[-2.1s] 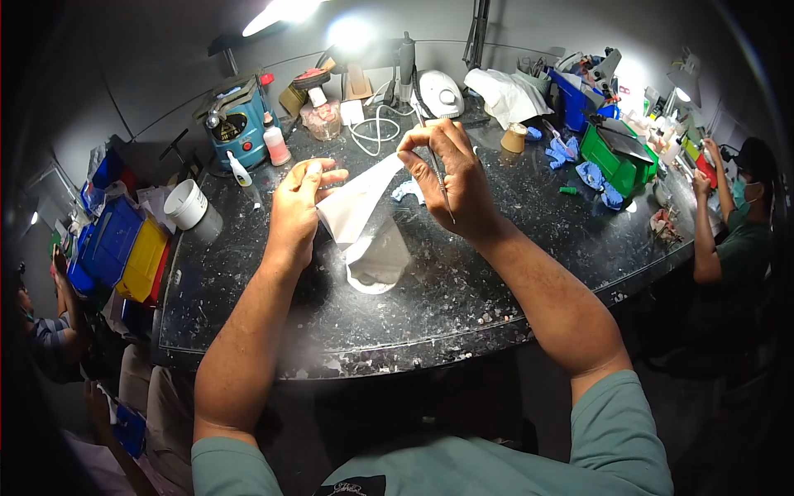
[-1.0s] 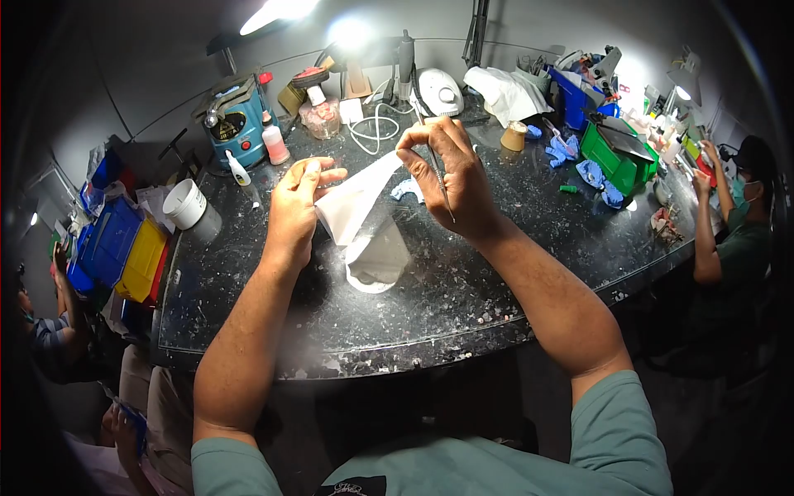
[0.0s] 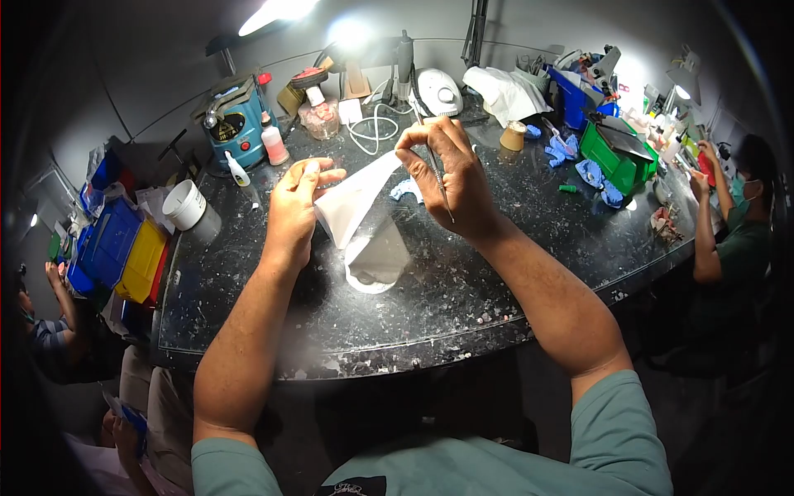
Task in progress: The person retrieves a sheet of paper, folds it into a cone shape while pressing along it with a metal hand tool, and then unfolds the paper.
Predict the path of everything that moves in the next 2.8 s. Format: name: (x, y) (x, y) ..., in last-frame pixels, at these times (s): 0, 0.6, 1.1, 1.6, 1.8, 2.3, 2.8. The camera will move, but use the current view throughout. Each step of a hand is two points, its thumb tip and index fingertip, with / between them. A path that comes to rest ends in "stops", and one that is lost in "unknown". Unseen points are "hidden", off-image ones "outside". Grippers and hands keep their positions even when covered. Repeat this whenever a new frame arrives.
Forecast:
white paper sheet: (354, 201) (354, 197) (355, 196) (368, 205) (374, 206) (369, 181) (399, 146)
thin metal hand tool: (440, 181) (441, 181) (441, 179) (441, 180) (442, 176) (451, 158) (481, 130)
left hand: (314, 163)/(330, 164) (311, 161)/(326, 162) (308, 160)/(325, 160) (331, 167)/(350, 171) (335, 168)/(354, 172) (299, 159)/(320, 160) (288, 159)/(308, 157)
right hand: (407, 156)/(407, 148) (406, 157)/(408, 148) (407, 156)/(409, 148) (405, 156)/(407, 148) (410, 152)/(411, 144) (423, 140)/(424, 133) (458, 114)/(461, 112)

